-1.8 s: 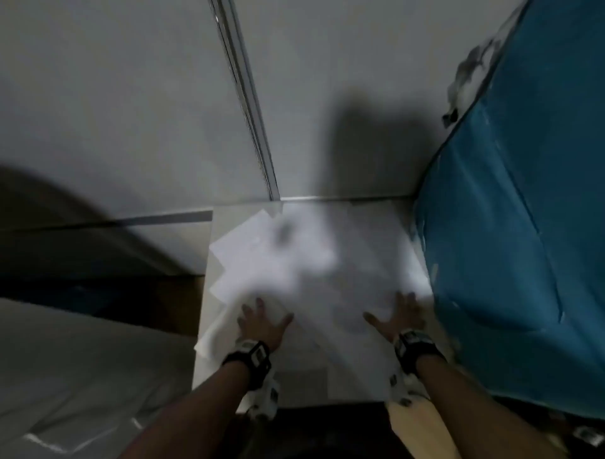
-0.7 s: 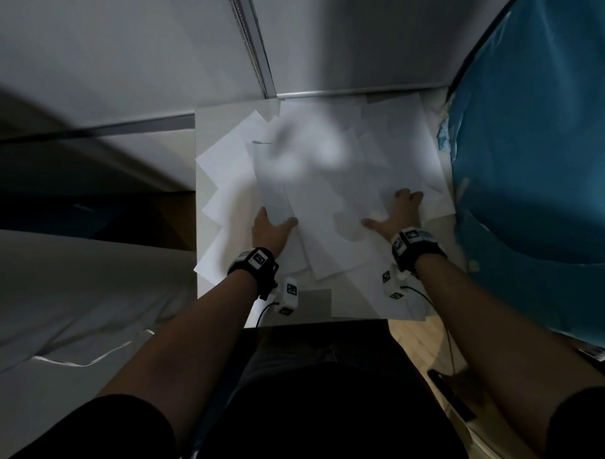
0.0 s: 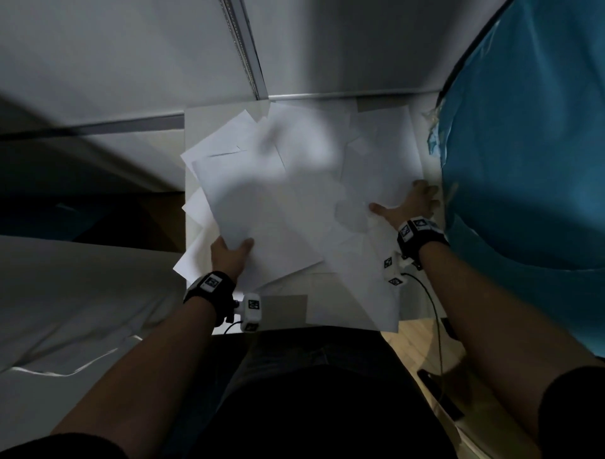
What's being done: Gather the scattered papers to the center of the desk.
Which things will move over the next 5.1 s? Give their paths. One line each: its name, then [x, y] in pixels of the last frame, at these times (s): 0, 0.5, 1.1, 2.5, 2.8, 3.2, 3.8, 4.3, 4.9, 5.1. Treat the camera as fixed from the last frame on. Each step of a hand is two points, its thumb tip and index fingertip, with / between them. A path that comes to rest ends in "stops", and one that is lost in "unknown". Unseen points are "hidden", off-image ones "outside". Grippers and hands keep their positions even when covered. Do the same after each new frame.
white paper sheets: [274, 213] [284, 204] [285, 202] [280, 214] [283, 215] [297, 208] [314, 196] [308, 203] [302, 192] [301, 199]
left hand: [251, 241]/[240, 236] [259, 231]/[250, 222] [266, 227]/[256, 222] [254, 238]/[246, 230] [259, 240]/[253, 232] [271, 234]/[242, 206] [253, 202]/[273, 214] [275, 205]/[254, 207] [267, 214]/[257, 214] [271, 217]/[260, 214]
right hand: [366, 205]/[414, 185] [382, 143]/[379, 147] [324, 183]/[341, 182] [352, 207]/[381, 201] [335, 193]/[359, 189] [389, 127]/[384, 118] [366, 216]/[377, 201] [349, 212]/[365, 200] [340, 197]/[352, 186] [334, 197]/[340, 190]

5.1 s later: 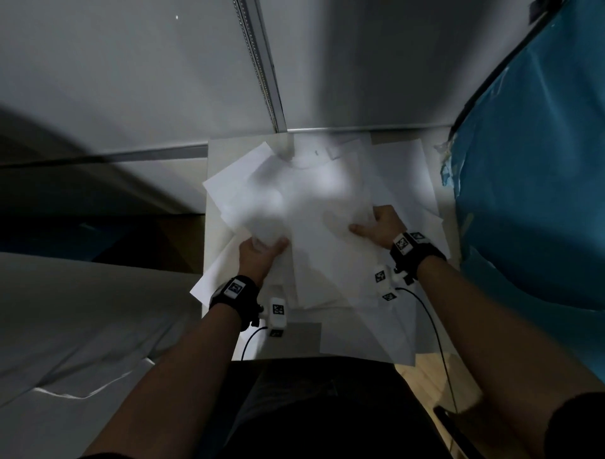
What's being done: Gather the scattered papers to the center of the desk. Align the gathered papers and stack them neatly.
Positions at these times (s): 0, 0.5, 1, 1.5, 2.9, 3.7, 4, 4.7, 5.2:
white paper sheets: [317, 227] [316, 228] [327, 238] [326, 235] [311, 234] [319, 218] [317, 220] [315, 219] [310, 219]
left hand: [287, 244]/[276, 241] [283, 228]/[271, 232] [273, 232]/[270, 231] [271, 238]/[256, 236] [269, 233]/[264, 237] [277, 231]/[274, 222] [279, 241]/[261, 226] [250, 228]/[256, 243] [278, 240]/[267, 232]
right hand: [350, 225]/[355, 218] [353, 227]/[358, 228] [386, 234]/[394, 223] [381, 223]/[393, 216] [326, 187]/[334, 156] [377, 179]/[384, 173] [398, 162]/[408, 155] [356, 210]/[371, 218] [345, 217]/[357, 239]

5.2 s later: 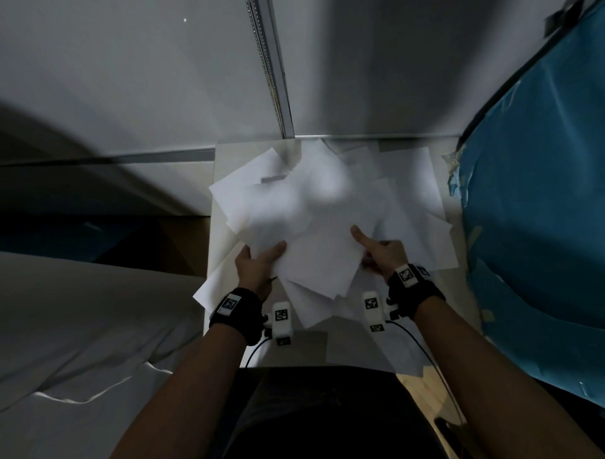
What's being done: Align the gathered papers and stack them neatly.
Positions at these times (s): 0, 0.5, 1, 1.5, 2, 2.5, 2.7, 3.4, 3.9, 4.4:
white paper sheets: [317, 227] [314, 240] [321, 240] [318, 180] [296, 196] [316, 264] [317, 261] [328, 252] [310, 268] [312, 266]
left hand: [285, 248]/[273, 238] [295, 261]/[287, 257] [290, 234]/[264, 213] [302, 231]/[284, 207] [285, 215]/[268, 203] [288, 264]/[273, 260] [294, 261]/[278, 259] [294, 262]/[290, 246] [306, 265]/[260, 232] [294, 270]/[249, 241]
right hand: [353, 226]/[363, 248] [340, 239]/[350, 236] [344, 246]/[352, 238] [351, 208]/[365, 191] [362, 235]/[379, 196] [398, 243]/[419, 226] [424, 218]/[446, 211] [408, 191]/[410, 186] [335, 278]/[343, 247] [388, 247]/[403, 238]

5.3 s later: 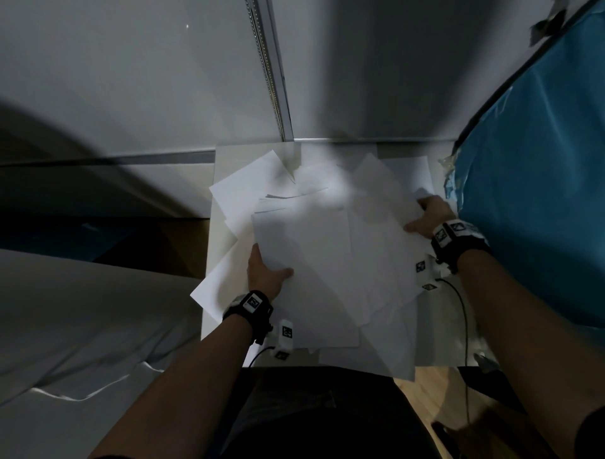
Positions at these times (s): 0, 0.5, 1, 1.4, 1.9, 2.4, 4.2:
white paper sheets: [310, 270] [323, 261] [316, 267] [308, 265] [314, 266] [336, 245] [380, 128]
left hand: [293, 271]/[271, 248] [302, 262]/[273, 245] [306, 259]/[286, 248] [292, 270]/[271, 257] [296, 264]/[265, 238] [292, 254]/[300, 251] [332, 157]/[304, 161]
right hand: [403, 234]/[418, 207] [412, 191]/[428, 190] [331, 286]/[348, 263] [395, 244]/[444, 222] [419, 208]/[426, 194] [471, 185]/[467, 191] [383, 159]/[419, 131]

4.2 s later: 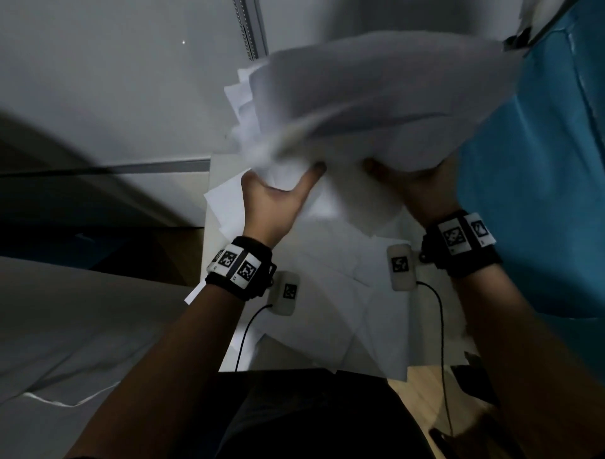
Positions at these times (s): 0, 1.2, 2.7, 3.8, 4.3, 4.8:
white paper sheets: [364, 133] [427, 193] [346, 235] [344, 211] [329, 222] [320, 239]
left hand: [320, 160]/[295, 165] [304, 298]/[316, 246] [258, 213]/[253, 212] [285, 181]/[266, 163] [286, 228]/[274, 221] [273, 240]/[271, 242]
right hand: [367, 161]/[399, 135] [426, 219]/[438, 217] [398, 254]/[409, 253] [405, 232]/[421, 226] [389, 245]/[391, 236] [367, 250]/[374, 240]

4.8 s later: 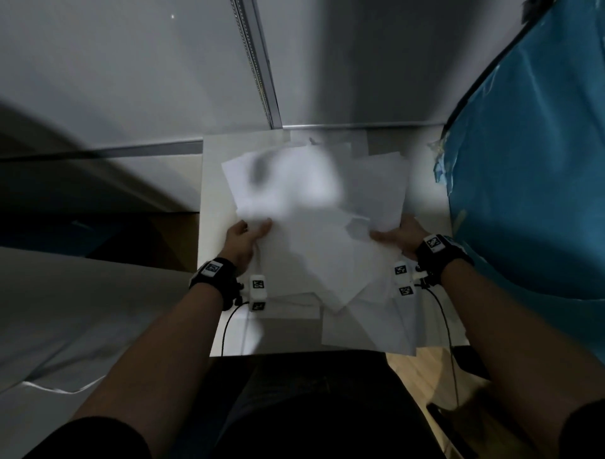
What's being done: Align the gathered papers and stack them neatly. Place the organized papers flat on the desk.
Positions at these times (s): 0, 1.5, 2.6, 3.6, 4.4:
white paper sheets: [320, 222] [340, 162] [281, 197] [284, 245] [288, 252]
left hand: [271, 224]/[269, 226] [312, 176]/[292, 172] [269, 219]/[259, 212] [272, 258]/[251, 253] [277, 260]/[254, 251]
right hand: [368, 233]/[375, 222] [351, 178]/[383, 149] [374, 238]/[420, 220] [379, 197]/[402, 202] [384, 199]/[402, 187]

